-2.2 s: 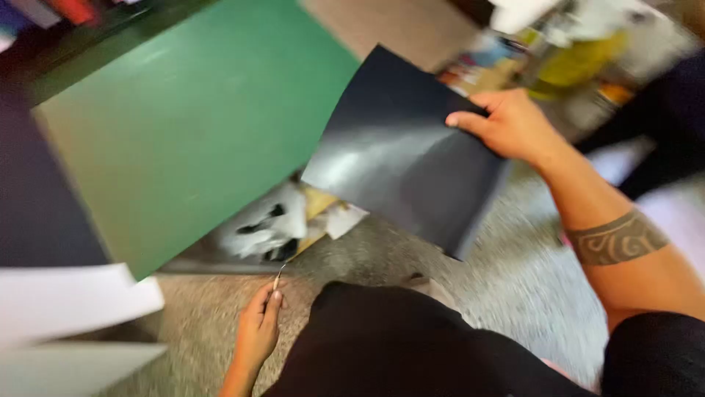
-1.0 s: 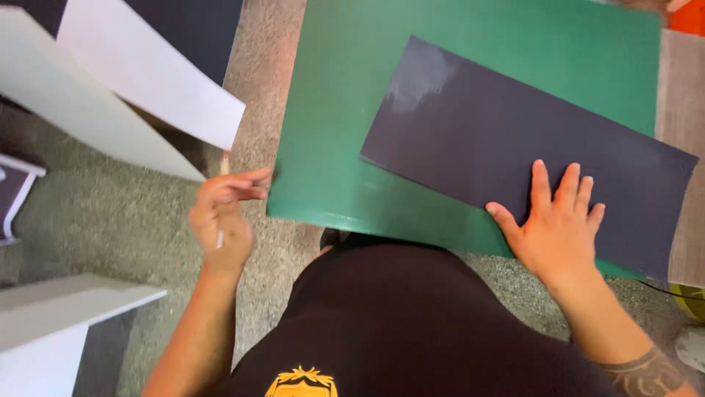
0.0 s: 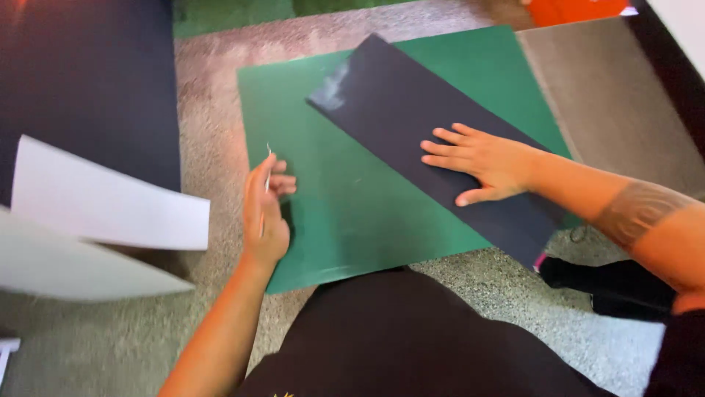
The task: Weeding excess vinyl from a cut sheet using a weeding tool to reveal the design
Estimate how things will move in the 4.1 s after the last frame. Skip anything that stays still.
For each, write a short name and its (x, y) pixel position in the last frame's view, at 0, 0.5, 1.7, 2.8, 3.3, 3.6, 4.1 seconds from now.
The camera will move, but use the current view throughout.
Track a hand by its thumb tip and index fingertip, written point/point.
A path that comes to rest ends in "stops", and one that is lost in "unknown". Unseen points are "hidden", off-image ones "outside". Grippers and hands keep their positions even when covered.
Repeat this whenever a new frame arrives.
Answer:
black vinyl sheet on clear backing: (443, 149) (452, 176) (478, 182) (390, 222) (376, 223) (475, 177) (484, 180)
metal hook weeding tool: (266, 190) (259, 202) (304, 169) (240, 263) (223, 282) (321, 155) (327, 166)
large black vinyl scrap: hidden hidden hidden hidden hidden (355, 157) (377, 171)
left hand: (265, 197)/(271, 158) (271, 183)/(277, 177) (316, 166)/(315, 158) (254, 253)/(258, 246) (235, 271)/(238, 264) (336, 178)/(333, 174) (347, 176)/(334, 177)
right hand: (456, 207)/(425, 160) (460, 221)/(441, 198) (346, 171)/(343, 151) (275, 230)/(283, 232) (265, 250)/(265, 251) (350, 163)/(353, 159) (388, 186)/(396, 182)

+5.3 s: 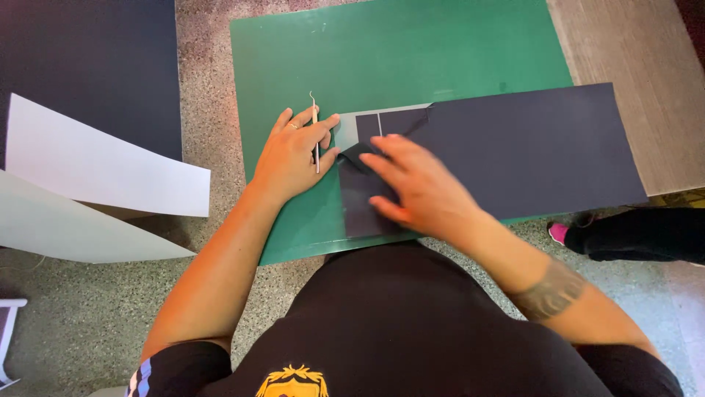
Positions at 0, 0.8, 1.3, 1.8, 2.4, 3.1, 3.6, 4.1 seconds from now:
black vinyl sheet on clear backing: (485, 161) (485, 157) (479, 160) (456, 157) (428, 157) (424, 159) (421, 151) (447, 139)
metal hook weeding tool: (316, 135) (316, 133) (315, 133) (297, 124) (406, 117) (406, 126) (409, 127) hidden
large black vinyl scrap: (366, 154) (439, 227) (571, 186) (617, 172) (655, 179) (670, 304) (678, 366) outside
left hand: (337, 152)/(325, 147) (346, 167)/(325, 148) (347, 168)/(317, 153) (330, 160)/(304, 147) (422, 158)/(424, 123) (417, 164)/(429, 126) (427, 160)/(429, 124) (460, 188)/(470, 142)
right hand: (373, 200)/(364, 157) (461, 224)/(457, 231) (612, 169)/(590, 172) (654, 158)/(631, 157) (688, 191)/(684, 171) unknown

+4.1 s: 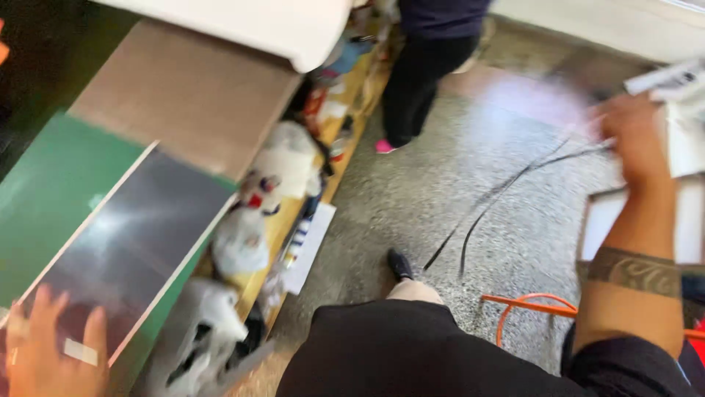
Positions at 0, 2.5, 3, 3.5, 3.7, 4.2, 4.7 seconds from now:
black vinyl sheet on clear backing: (94, 270) (131, 254) (131, 254) (131, 254) (131, 254) (127, 252) (112, 257)
right hand: (606, 124)/(602, 119) (507, 109)/(499, 116) (438, 140)/(434, 140) (303, 270)/(303, 270) (215, 314)/(189, 326) (197, 295)/(140, 280) (72, 307)/(74, 290)

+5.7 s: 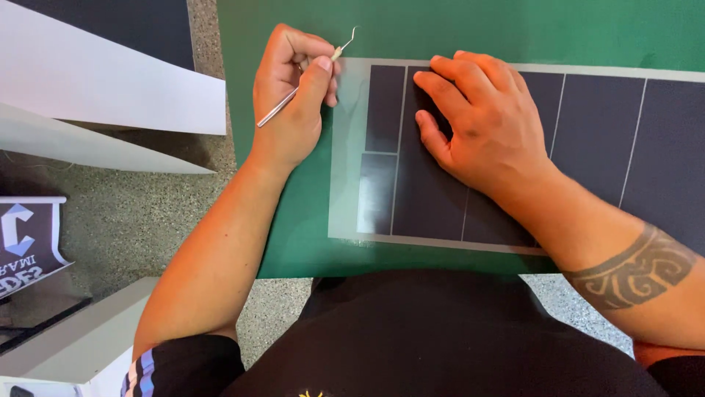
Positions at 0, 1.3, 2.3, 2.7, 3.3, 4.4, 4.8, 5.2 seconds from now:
black vinyl sheet on clear backing: (540, 163) (540, 163) (547, 171) (534, 252) (511, 259) (508, 193) (507, 160) (547, 160)
metal hook weeding tool: (306, 81) (311, 84) (297, 126) (229, 292) (209, 298) (260, 113) (259, 116) (267, 165)
left hand: (323, 62)/(327, 59) (326, 63)/(331, 63) (361, 114)/(298, 144) (353, 248)/(241, 312) (331, 239)/(221, 308) (312, 86)/(271, 131) (290, 96)/(259, 129) (262, 170)/(292, 105)
right hand: (422, 111)/(421, 79) (431, 105)/(454, 47) (481, 91)/(496, 67) (592, 92)/(566, 120) (561, 94)/(547, 126) (425, 106)/outside (449, 236)/(454, 161) (520, 235)/(534, 160)

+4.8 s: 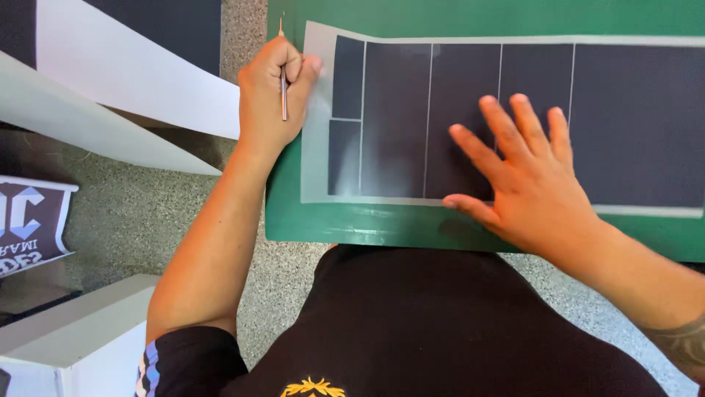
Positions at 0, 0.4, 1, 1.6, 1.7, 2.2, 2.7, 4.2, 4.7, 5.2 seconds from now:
black vinyl sheet on clear backing: (504, 121) (542, 134) (550, 128) (550, 128) (550, 128) (550, 128) (550, 128) (557, 131) stops
metal hook weeding tool: (283, 72) (288, 99) (363, 161) (368, 162) (368, 163) (364, 155) (329, 186) (352, 166) (348, 164) (347, 163)
small black vinyl scrap: hidden hidden hidden hidden hidden hidden (391, 156) (410, 179) (445, 196) (470, 215)
left hand: (313, 58)/(282, 82) (285, 91)/(315, 55) (385, 155)/(393, 150) (384, 152)/(397, 152) (384, 153)/(397, 151) (386, 150)/(390, 149) (360, 180)/(363, 181) (378, 184)/(377, 163) (379, 188)/(376, 162) (381, 189)/(369, 167)
right hand: (448, 202)/(457, 130) (516, 207)/(531, 139) (424, 175)/(431, 137) (422, 175)/(428, 135) (422, 176)/(428, 135) (423, 174)/(429, 134) (424, 175)/(430, 135) (403, 172)/(402, 172) (470, 202)/(470, 197) (506, 219)/(504, 219)

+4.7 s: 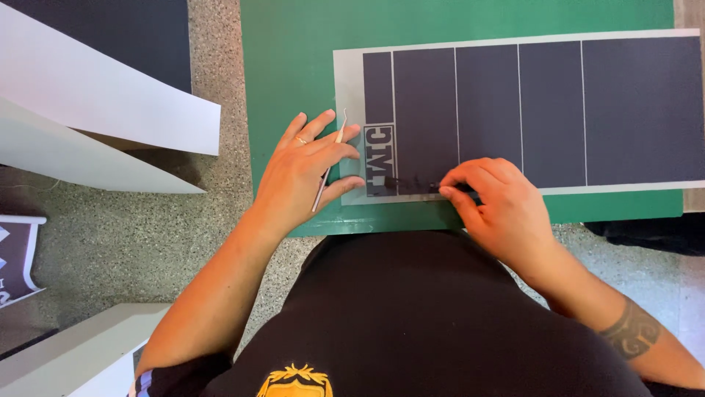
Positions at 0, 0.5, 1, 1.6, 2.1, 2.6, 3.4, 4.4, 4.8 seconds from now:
metal hook weeding tool: (331, 161) (329, 160) (327, 159) (326, 159) (304, 136) (353, 79) (358, 92) (363, 97) (367, 90)
small black vinyl scrap: (424, 184) (449, 200) (392, 190) (473, 181) (525, 155) hidden hidden hidden hidden
left hand: (362, 182)/(356, 158) (364, 182)/(350, 162) (360, 180)/(354, 155) (358, 180)/(352, 155) (319, 114)/(356, 97) (369, 71)/(373, 73) (373, 87)/(376, 86) (375, 85)/(380, 86) (377, 80)/(382, 76)
right hand: (447, 187)/(447, 183) (482, 199)/(480, 200) (394, 198)/(392, 178) (480, 160)/(479, 159) (548, 107)/(527, 154) (450, 39)/(428, 43) (405, 70)/(407, 56) (407, 69)/(408, 55) (403, 63)/(401, 57)

